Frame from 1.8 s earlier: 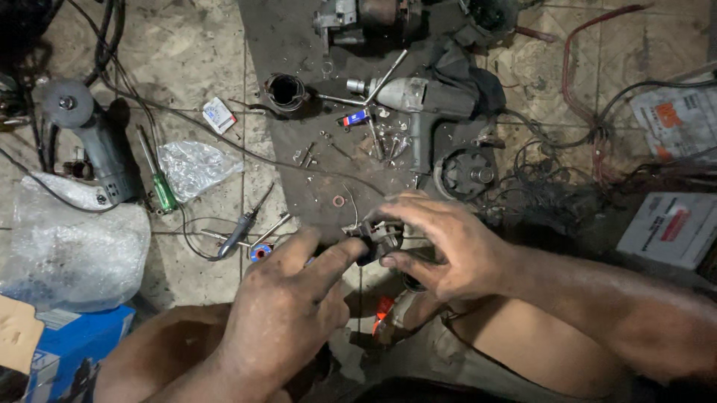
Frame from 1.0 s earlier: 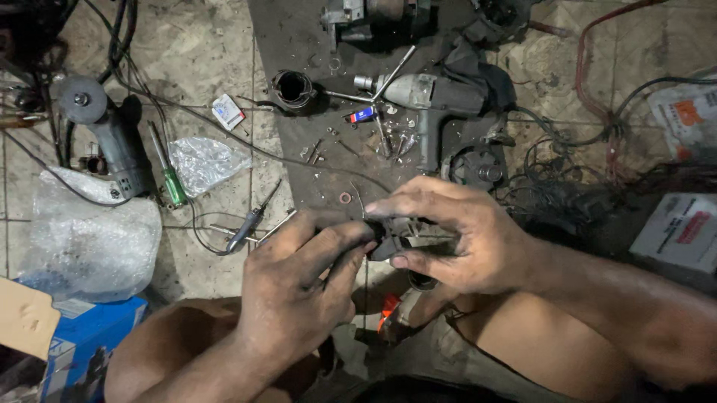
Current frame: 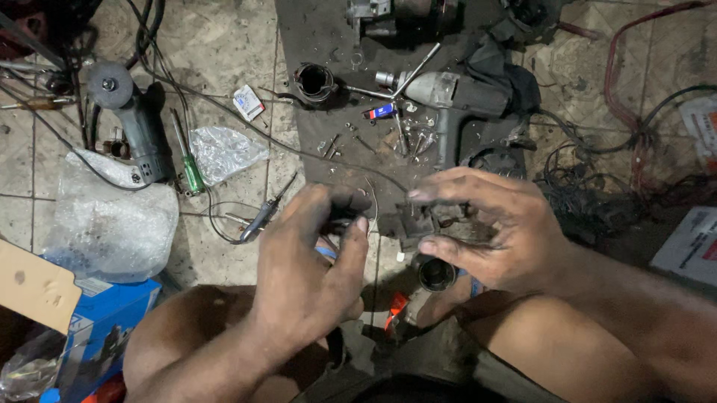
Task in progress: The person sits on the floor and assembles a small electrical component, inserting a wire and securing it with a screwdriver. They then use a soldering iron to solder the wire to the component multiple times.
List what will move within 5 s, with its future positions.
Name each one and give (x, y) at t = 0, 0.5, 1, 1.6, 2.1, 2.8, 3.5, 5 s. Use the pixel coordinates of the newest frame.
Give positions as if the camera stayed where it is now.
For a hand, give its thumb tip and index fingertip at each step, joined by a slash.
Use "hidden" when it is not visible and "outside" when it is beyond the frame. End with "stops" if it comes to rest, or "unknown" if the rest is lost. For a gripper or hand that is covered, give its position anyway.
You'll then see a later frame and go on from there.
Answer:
small dark electrical component (brush holder): (417, 224) (427, 224) (430, 220) (427, 225) (412, 216) (408, 211) (400, 236) (414, 262)
left hand: (361, 226)/(361, 203) (403, 252)/(393, 242) (411, 256)/(404, 249) (395, 248)/(385, 233) (375, 225)/(378, 209) (379, 226)/(374, 216) (372, 223)/(368, 225) (385, 267)/(392, 242)
right hand: (428, 253)/(422, 204) (437, 247)/(431, 195) (439, 241)/(448, 174) (439, 243)/(437, 178) (430, 233)/(420, 187) (427, 208)/(402, 185) (425, 243)/(401, 209) (431, 263)/(433, 246)

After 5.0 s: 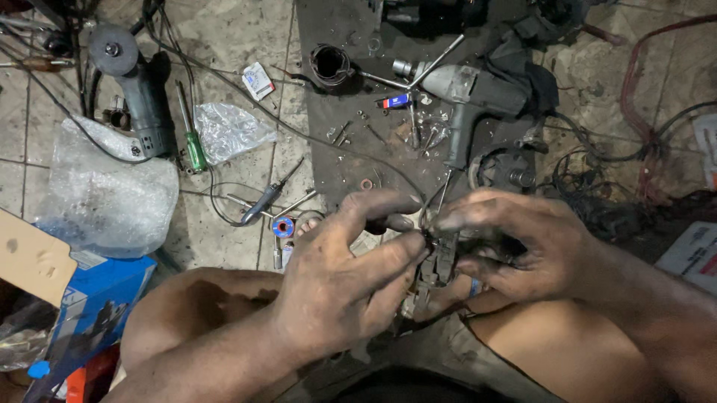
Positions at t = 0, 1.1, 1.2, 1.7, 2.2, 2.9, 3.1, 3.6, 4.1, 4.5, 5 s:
small dark electrical component (brush holder): (438, 260) (429, 256) (427, 258) (424, 260) (433, 273) (426, 273) (424, 274) (436, 277) (463, 251) (473, 247) (463, 233)
left hand: (409, 264)/(420, 239) (413, 244)/(411, 227) (413, 247)/(410, 229) (407, 247)/(404, 229) (403, 283)/(404, 260) (398, 272)/(406, 249) (393, 285)/(406, 258) (416, 301)/(402, 275) (360, 216)/(364, 202) (426, 244)/(428, 230) (417, 239)/(413, 239)
right hand: (452, 262)/(458, 245) (460, 264)/(432, 224) (457, 265)/(431, 224) (453, 270)/(431, 228) (477, 272)/(480, 275) (474, 265)/(432, 245) (480, 276)/(434, 245) (455, 296)/(425, 249) (499, 264)/(477, 233) (512, 254)/(489, 223) (497, 240)/(470, 216)

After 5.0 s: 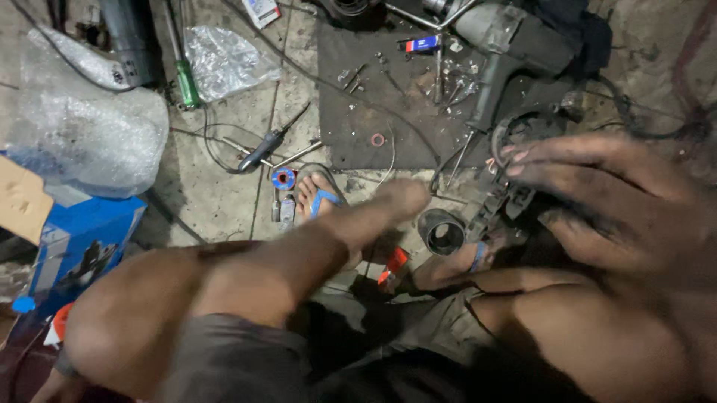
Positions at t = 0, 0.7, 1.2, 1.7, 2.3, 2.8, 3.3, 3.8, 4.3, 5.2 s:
small dark electrical component (brush holder): (501, 199) (479, 172) (488, 173) (473, 179) (472, 157) (501, 152) (478, 163) (476, 167) (472, 177) (375, 134)
left hand: (428, 201)/(422, 201) (397, 99)/(407, 49) (420, 165)/(444, 120) (458, 163)/(493, 86) (477, 139)/(490, 92) (479, 180)/(495, 156) (465, 215)/(478, 194) (476, 254)/(472, 214) (474, 265)/(474, 221) (335, 137)/(330, 117)
right hand: (539, 212)/(515, 180) (524, 176)/(515, 143) (516, 180)/(516, 147) (509, 184)/(495, 150) (481, 181)/(485, 139) (515, 169)/(512, 125) (500, 195)/(497, 143) (499, 204)/(504, 152) (489, 227)/(482, 164) (384, 128)/(360, 114)

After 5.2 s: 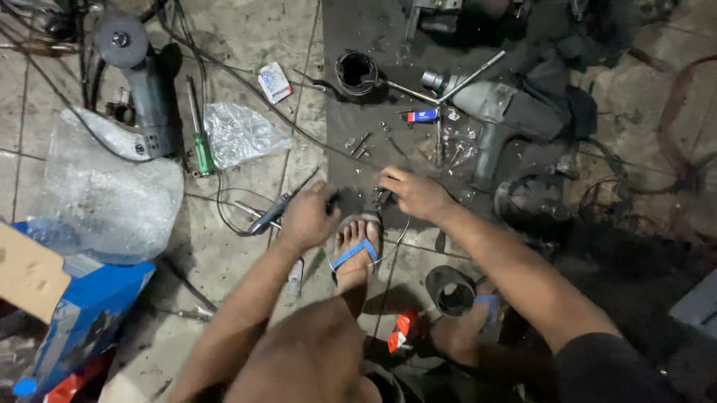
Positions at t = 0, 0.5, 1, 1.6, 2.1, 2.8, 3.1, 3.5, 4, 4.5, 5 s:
blue-grey soldering iron: (276, 209) (276, 209) (276, 209) (276, 209) (276, 209) (276, 209) (286, 201) (293, 209) (324, 225) stops
length of solder wire: (403, 232) (403, 232) (403, 232) (403, 232) (403, 232) (403, 232) (401, 227) (399, 230) (399, 230) (394, 201) (387, 203)
left hand: (346, 204)/(341, 185) (344, 223)/(347, 205) (360, 221)/(355, 212) (374, 204)/(363, 199) (369, 203)/(366, 193) (300, 205)/(278, 182) (291, 203)/(277, 193) (295, 214)/(285, 199) (321, 234)/(314, 217) (325, 234)/(318, 221) (326, 238)/(319, 223)
right hand: (392, 193)/(369, 181) (386, 195)/(363, 168) (388, 194)/(378, 164) (372, 195)/(359, 172) (374, 195)/(364, 170) (395, 190)/(413, 174) (395, 194)/(407, 188) (394, 195)/(411, 180) (387, 194)/(402, 182) (383, 203)/(388, 201) (376, 204)/(381, 203)

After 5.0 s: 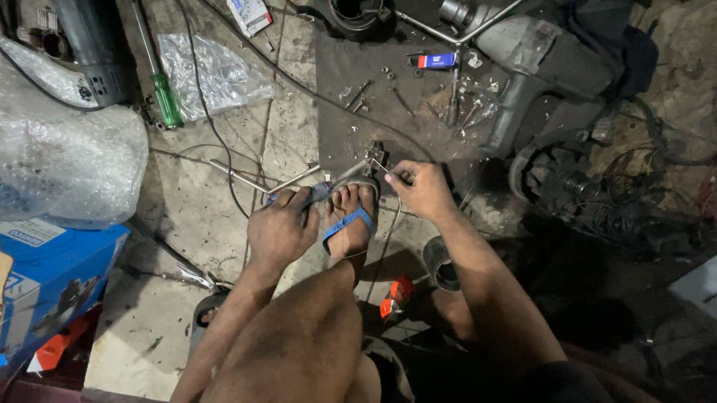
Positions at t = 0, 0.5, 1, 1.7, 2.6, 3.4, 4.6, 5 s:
right hand: (374, 168)/(381, 166) (376, 169)/(382, 168) (379, 160)/(383, 158) (379, 163)/(383, 164) (373, 162)/(378, 162) (378, 160)/(382, 163) (382, 154)/(388, 155) (389, 152)/(392, 154)

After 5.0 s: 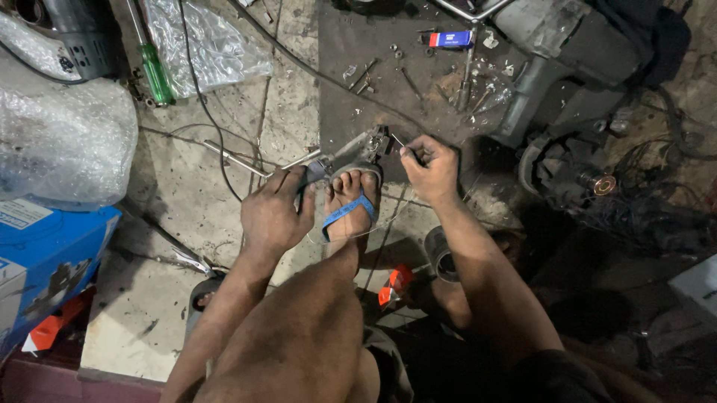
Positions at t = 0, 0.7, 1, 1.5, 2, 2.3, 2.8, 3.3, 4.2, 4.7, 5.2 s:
blue-grey soldering iron: (316, 170) (320, 178) (320, 176) (317, 175) (316, 174) (318, 177) (321, 177) (320, 177) (267, 163) (294, 165) (302, 174)
length of solder wire: (402, 146) (390, 154) (390, 154) (394, 149) (392, 152) (389, 152) (388, 152) (392, 151) hidden hidden hidden
left hand: (313, 185)/(303, 167) (316, 192)/(308, 173) (317, 191)/(309, 172) (316, 188)/(306, 169) (313, 189)/(303, 168) (316, 193)/(305, 169) (317, 194)/(306, 172) (316, 194)/(306, 170) (273, 167)/(257, 145) (295, 177)/(284, 152) (306, 186)/(295, 160)
right hand: (394, 136)/(397, 139) (379, 147)/(384, 149) (378, 144)/(384, 148) (384, 141)/(390, 143) (382, 143)/(387, 144) (378, 145)/(384, 146) (376, 144)/(382, 146) (381, 138)/(385, 141) (356, 153)/(386, 108) (357, 151)/(380, 118) (356, 144)/(385, 114)

